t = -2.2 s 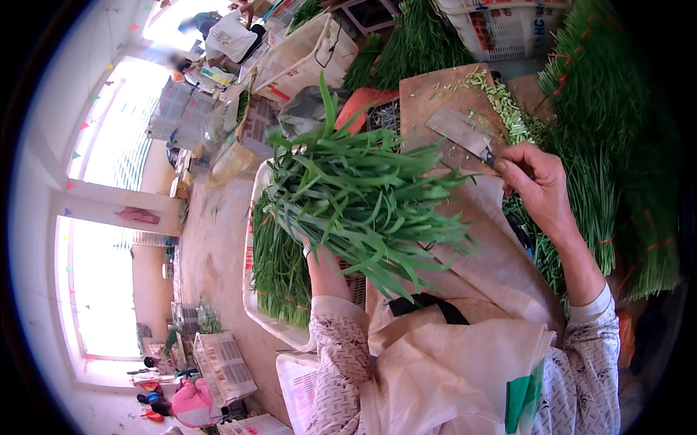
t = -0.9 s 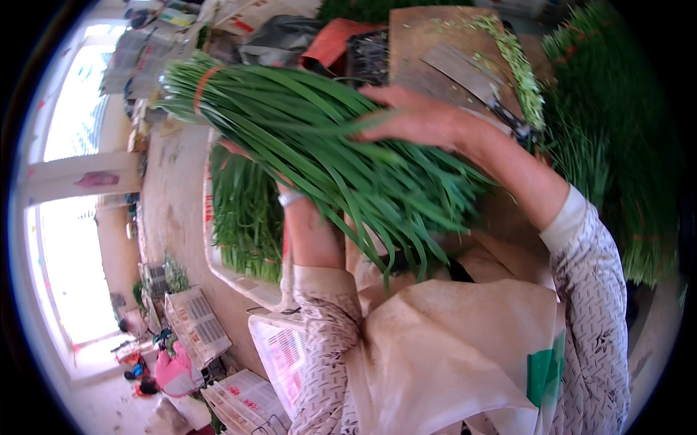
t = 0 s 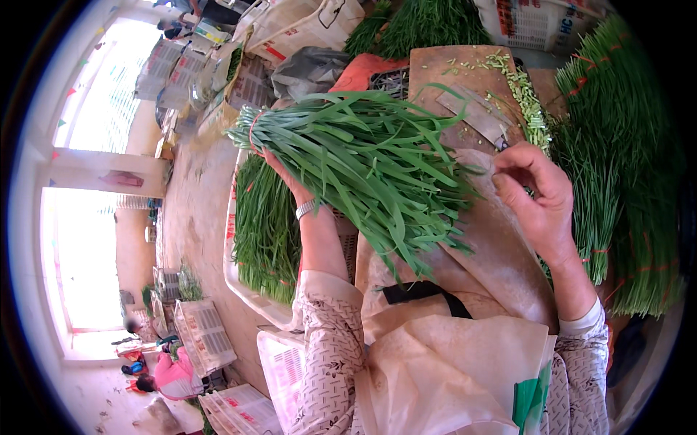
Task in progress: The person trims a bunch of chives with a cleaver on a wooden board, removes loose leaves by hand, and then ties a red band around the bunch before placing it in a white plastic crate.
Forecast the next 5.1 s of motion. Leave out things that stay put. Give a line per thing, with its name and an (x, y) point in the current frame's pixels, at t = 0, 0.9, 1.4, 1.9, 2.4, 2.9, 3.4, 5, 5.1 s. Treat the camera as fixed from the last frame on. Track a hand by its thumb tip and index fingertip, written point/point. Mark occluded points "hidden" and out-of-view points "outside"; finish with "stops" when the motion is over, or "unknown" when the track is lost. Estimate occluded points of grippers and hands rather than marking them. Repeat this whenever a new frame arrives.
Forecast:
bunch of chives with red band: (348, 163) (351, 129) (351, 131) (341, 126) (335, 125) (330, 138) (348, 125) hidden hidden
left hand: (264, 140)/(280, 112) (254, 141)/(271, 117) (252, 135)/(271, 110) (248, 140)/(265, 115) (243, 139)/(261, 114) (250, 150)/(268, 123) (250, 146)/(267, 119) unknown
right hand: (497, 178)/(500, 165) (518, 184)/(519, 183) (407, 260)/(404, 287) (507, 206)/(500, 213) (446, 227)/(451, 237) (432, 255)/(434, 253) (431, 243)/(427, 237) (371, 133)/(363, 113) (372, 127)/(366, 110)

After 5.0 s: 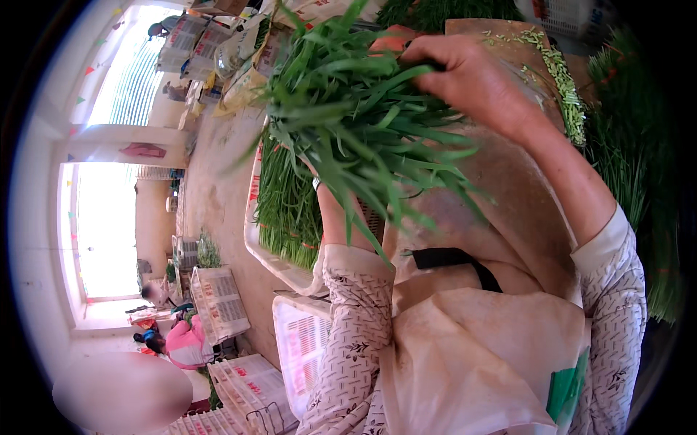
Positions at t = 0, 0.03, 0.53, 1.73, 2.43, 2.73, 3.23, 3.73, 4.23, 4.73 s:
right hand: (408, 80)/(400, 62) (409, 74)/(403, 58) (463, 47)/(462, 57) (469, 98)/(470, 105) (457, 112)/(457, 116) (457, 114)/(455, 116) (350, 93)/(338, 89) (302, 90)/(302, 92) (306, 101)/(314, 95) (313, 50)/(306, 44)

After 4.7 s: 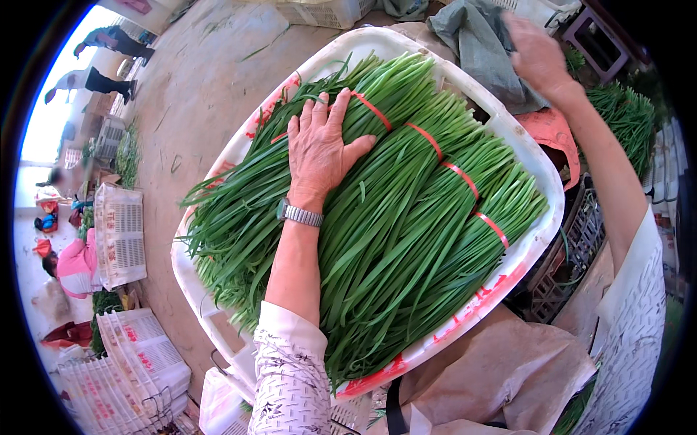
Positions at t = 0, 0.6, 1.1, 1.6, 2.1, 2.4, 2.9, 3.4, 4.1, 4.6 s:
bunch of chives with red band: (305, 152) (309, 168) (303, 168) (319, 144) hidden hidden hidden hidden hidden hidden
left hand: (372, 138)/(345, 87) (334, 190)/(280, 149) (342, 179)/(285, 140) (313, 170)/(277, 139) (267, 125)/(247, 106) (246, 102)/(235, 86) (326, 120)/(303, 55) (582, 356)/(622, 306) (560, 410)/(592, 384) (596, 384)/(616, 358)
right hand: (503, 36)/(501, 19) (367, 97)/(378, 83) (334, 130)/(341, 111) (318, 133)/(325, 113) (597, 341)/(605, 328) outside (508, 403)/(530, 404) (526, 415)/(532, 408) (520, 403)/(534, 402) unknown

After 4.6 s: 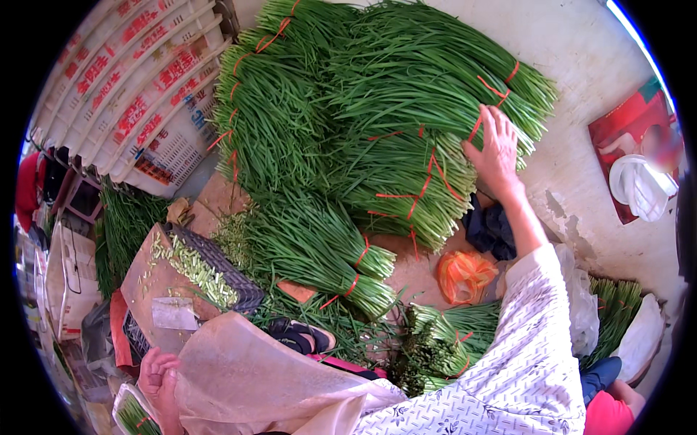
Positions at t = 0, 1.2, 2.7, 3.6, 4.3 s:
bunch of chives with long red tie: (436, 103) (265, 290) (173, 369) (187, 367) (195, 362)
cleaver with black handle: (176, 313) hidden (173, 285) (168, 300) (172, 289)
left hand: (170, 371)/(154, 346) (238, 362)/(247, 359) (198, 320)/(159, 290) (196, 312)/(175, 301) (194, 307)/(182, 302)
right hand: (465, 145)/(479, 108) (302, 333)/(275, 283) (218, 300)/(224, 298) (204, 311)/(210, 305) (201, 301)/(210, 297)

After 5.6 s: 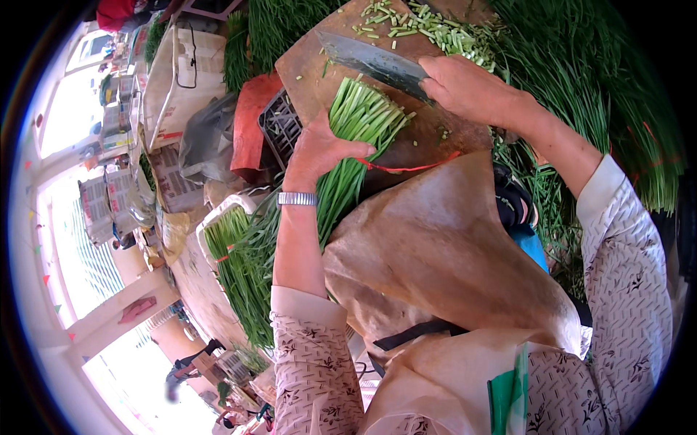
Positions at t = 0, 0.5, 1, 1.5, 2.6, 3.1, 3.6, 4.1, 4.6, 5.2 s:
bunch of chives with long red tie: (327, 179) (317, 193) (195, 270) (371, 302) (378, 301) (384, 295) (380, 305) stops
cleaver with black handle: (379, 65) (376, 82) (367, 108) (385, 118) stops
left hand: (370, 147)/(345, 104) (367, 153)/(335, 113) (213, 263)/(147, 190) (405, 270)/(355, 213) (381, 265)/(322, 205) (388, 263)/(322, 210) (386, 262)/(324, 213) (386, 256)/(327, 208) (378, 262)/(311, 208) (394, 252)/(312, 200)
right hand: (425, 84)/(437, 82) (412, 85)/(406, 77) (416, 154)/(394, 115) (409, 256)/(403, 258) (416, 260)/(426, 241) (489, 118)/(496, 116) (380, 234)/(402, 193) (385, 231)/(396, 209) (462, 160)/(455, 134) (468, 155)/(469, 144)

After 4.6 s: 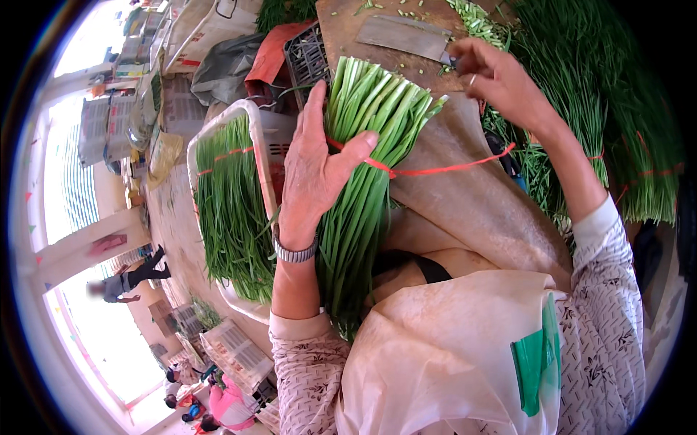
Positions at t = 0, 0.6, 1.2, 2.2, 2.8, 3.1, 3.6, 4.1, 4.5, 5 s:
bunch of chives with long red tie: (359, 196) (361, 191) (358, 200) (357, 200) (355, 195) (352, 196) (349, 194) (347, 209) (345, 207) (357, 205)
left hand: (373, 134)/(319, 88) (389, 132)/(325, 73) (392, 133)/(320, 72) (388, 136)/(323, 73) (363, 110)/(320, 65) (343, 115)/(308, 80) (348, 132)/(322, 91) (361, 124)/(323, 82) (381, 127)/(337, 83) (362, 123)/(328, 81)
right hand: (461, 76)/(457, 59) (467, 78)/(469, 72) (413, 111)/(425, 104) (498, 43)/(493, 18) (418, 123)/(424, 113) (549, 29)/(546, 30) (443, 114)/(432, 82) (394, 124)/(386, 103) (416, 115)/(416, 109) (407, 115)/(399, 97)

